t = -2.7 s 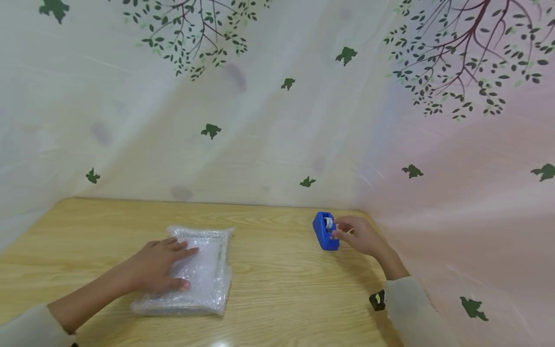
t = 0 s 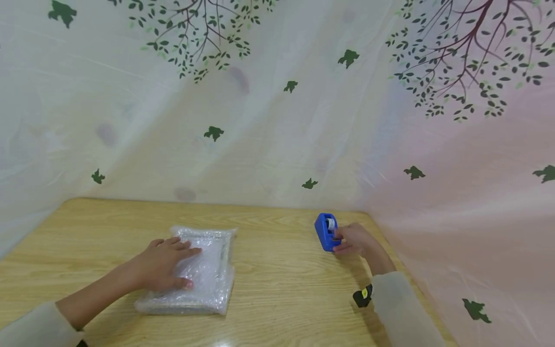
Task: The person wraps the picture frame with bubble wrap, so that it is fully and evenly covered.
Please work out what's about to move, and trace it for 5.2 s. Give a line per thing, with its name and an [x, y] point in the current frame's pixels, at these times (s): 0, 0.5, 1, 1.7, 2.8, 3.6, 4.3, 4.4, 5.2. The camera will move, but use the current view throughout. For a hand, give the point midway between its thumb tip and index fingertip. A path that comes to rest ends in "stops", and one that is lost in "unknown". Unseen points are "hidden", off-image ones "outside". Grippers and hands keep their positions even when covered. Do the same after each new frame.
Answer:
strip of clear tape: [334, 232] [336, 239] [338, 239] [335, 240] [335, 240] [336, 243] [323, 246] [315, 246] [233, 241]
right hand: [336, 235] [341, 245] [341, 242] [337, 246] [337, 245] [335, 250] [322, 254] [313, 252] [236, 247]

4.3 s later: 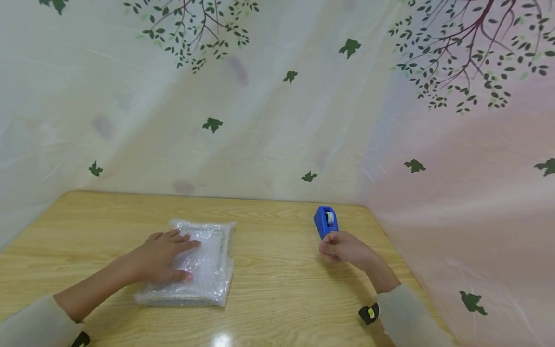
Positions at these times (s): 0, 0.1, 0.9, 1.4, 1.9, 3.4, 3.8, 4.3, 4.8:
strip of clear tape: [323, 241] [315, 242] [232, 238] [216, 241] [212, 240] stops
right hand: [322, 249] [314, 247] [235, 244] [219, 244] [213, 241] [208, 245] stops

